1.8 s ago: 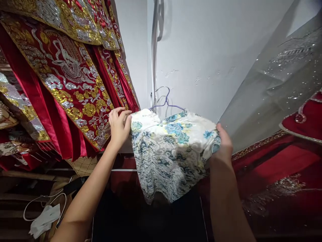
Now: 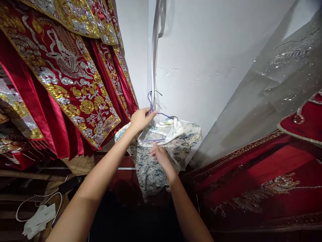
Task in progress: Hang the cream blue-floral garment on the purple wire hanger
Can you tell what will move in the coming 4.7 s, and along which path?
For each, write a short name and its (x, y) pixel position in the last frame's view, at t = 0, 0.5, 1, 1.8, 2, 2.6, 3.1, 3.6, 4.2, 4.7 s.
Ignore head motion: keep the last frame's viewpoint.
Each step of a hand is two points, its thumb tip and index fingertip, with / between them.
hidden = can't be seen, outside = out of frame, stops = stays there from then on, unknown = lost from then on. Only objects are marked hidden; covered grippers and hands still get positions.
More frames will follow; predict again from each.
cream blue-floral garment: (157, 156) (150, 151) (153, 149) (151, 149) (152, 150) (154, 153) (152, 152) (155, 149) (168, 158) (146, 165)
purple wire hanger: (153, 122) (151, 118) (153, 116) (153, 116) (153, 116) (153, 116) (153, 116) (153, 116) (161, 127) (152, 118)
left hand: (157, 112)/(148, 119) (148, 127)/(148, 122) (156, 166)/(159, 162) (159, 163)/(160, 155) (156, 157)/(153, 152) (156, 123)/(150, 117) (155, 129)/(152, 121) (151, 149)/(145, 138) (138, 123)/(140, 122) (125, 134)/(127, 137)
right hand: (154, 145)/(150, 153) (157, 155)/(154, 165) (157, 160)/(158, 171) (158, 168)/(161, 172) (156, 167)/(159, 172) (159, 160)/(160, 155) (158, 130)/(155, 127) (173, 118)/(171, 119) (212, 155)/(215, 159) (179, 163)/(179, 166)

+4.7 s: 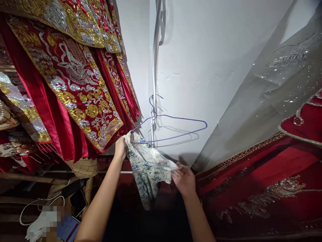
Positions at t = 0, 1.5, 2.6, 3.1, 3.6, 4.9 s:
cream blue-floral garment: (148, 168) (150, 175) (168, 160) (161, 162) (161, 147) (164, 166)
purple wire hanger: (164, 128) (164, 128) (164, 128) (153, 119) (141, 113) (168, 124)
left hand: (127, 137)/(129, 139) (131, 173)/(127, 180) (130, 124)/(131, 125) (124, 128)/(123, 132) (128, 122)/(127, 125) unknown
right hand: (181, 166)/(181, 168) (163, 139)/(159, 136) (195, 127)/(191, 128) (184, 129)/(180, 133) (194, 113)/(182, 114) (207, 132)/(204, 134)

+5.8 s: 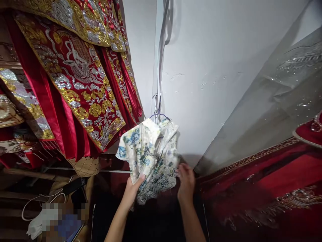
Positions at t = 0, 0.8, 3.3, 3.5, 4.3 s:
cream blue-floral garment: (151, 158) (144, 160) (167, 166) (166, 166) (166, 180)
left hand: (144, 175)/(143, 170) (135, 174)/(132, 167) (162, 151)/(164, 154) (157, 155)/(164, 151) (165, 173)/(164, 174)
right hand: (182, 165)/(183, 164) (157, 170)/(159, 178) (163, 160)/(159, 163) (155, 174)/(154, 163) (179, 153)/(172, 148)

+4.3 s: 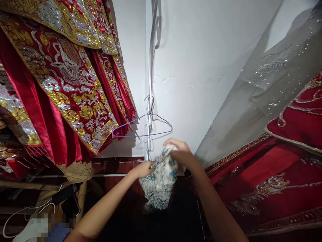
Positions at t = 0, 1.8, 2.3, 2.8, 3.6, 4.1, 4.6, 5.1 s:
cream blue-floral garment: (160, 180) (164, 163) (152, 158) (153, 175) (144, 160) (155, 162) (148, 152) (139, 155)
purple wire hanger: (146, 124) (153, 123) (155, 119) (150, 134) (143, 119) (147, 125) (148, 121) (148, 121)
left hand: (159, 173)/(158, 174) (136, 125)/(138, 123) (134, 121)/(136, 121) (149, 129)/(153, 132) (135, 108)/(137, 106) (136, 137)/(130, 128) (138, 146)/(140, 143) (134, 151)/(134, 145)

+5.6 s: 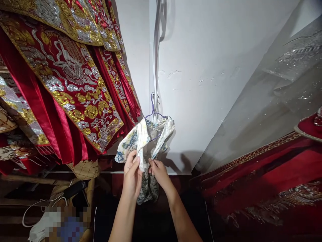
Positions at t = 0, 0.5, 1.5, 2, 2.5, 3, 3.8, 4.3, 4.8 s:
cream blue-floral garment: (146, 155) (154, 151) (151, 157) (156, 158) (159, 162) (155, 150) (152, 158) (150, 158) (154, 155)
left hand: (140, 157)/(138, 151) (152, 175)/(159, 169) (161, 168)/(160, 170) (153, 124)/(151, 125) (150, 131)/(149, 132) (150, 129)/(150, 121) (154, 126)/(154, 130) (145, 120)/(147, 125) (125, 143)/(128, 143)
right hand: (149, 159)/(151, 170) (154, 169)/(157, 178) (157, 173)/(162, 179) (154, 179)/(159, 185) (164, 140)/(164, 129) (159, 128)/(159, 121) (155, 126)/(156, 132) (153, 137)/(152, 139) (158, 171)/(159, 173)

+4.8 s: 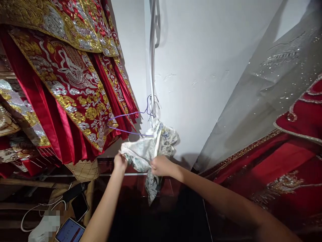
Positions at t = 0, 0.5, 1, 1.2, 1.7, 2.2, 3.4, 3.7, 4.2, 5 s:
cream blue-floral garment: (152, 155) (149, 185) (153, 173) (146, 173) (146, 161) (155, 156) (152, 160) (158, 153) (147, 197) (152, 159)
purple wire hanger: (141, 122) (141, 122) (141, 122) (141, 122) (141, 122) (154, 122) (146, 118) (135, 113) hidden (147, 124)
left hand: (124, 144)/(127, 144) (158, 159)/(160, 163) (142, 166)/(139, 170) (136, 162)/(130, 169) (123, 138)/(126, 138) (127, 128)/(132, 125) (125, 122)/(126, 126) (131, 120)/(131, 121) (156, 141)/(159, 149) (138, 161)/(134, 153)
right hand: (156, 170)/(157, 172) (157, 145)/(149, 156) (161, 137)/(155, 129) (160, 138)/(155, 134) (164, 142)/(163, 145) (180, 134)/(190, 117) (180, 130)/(172, 129) (197, 114)/(177, 116) (153, 157)/(153, 136) (170, 139)/(170, 115)

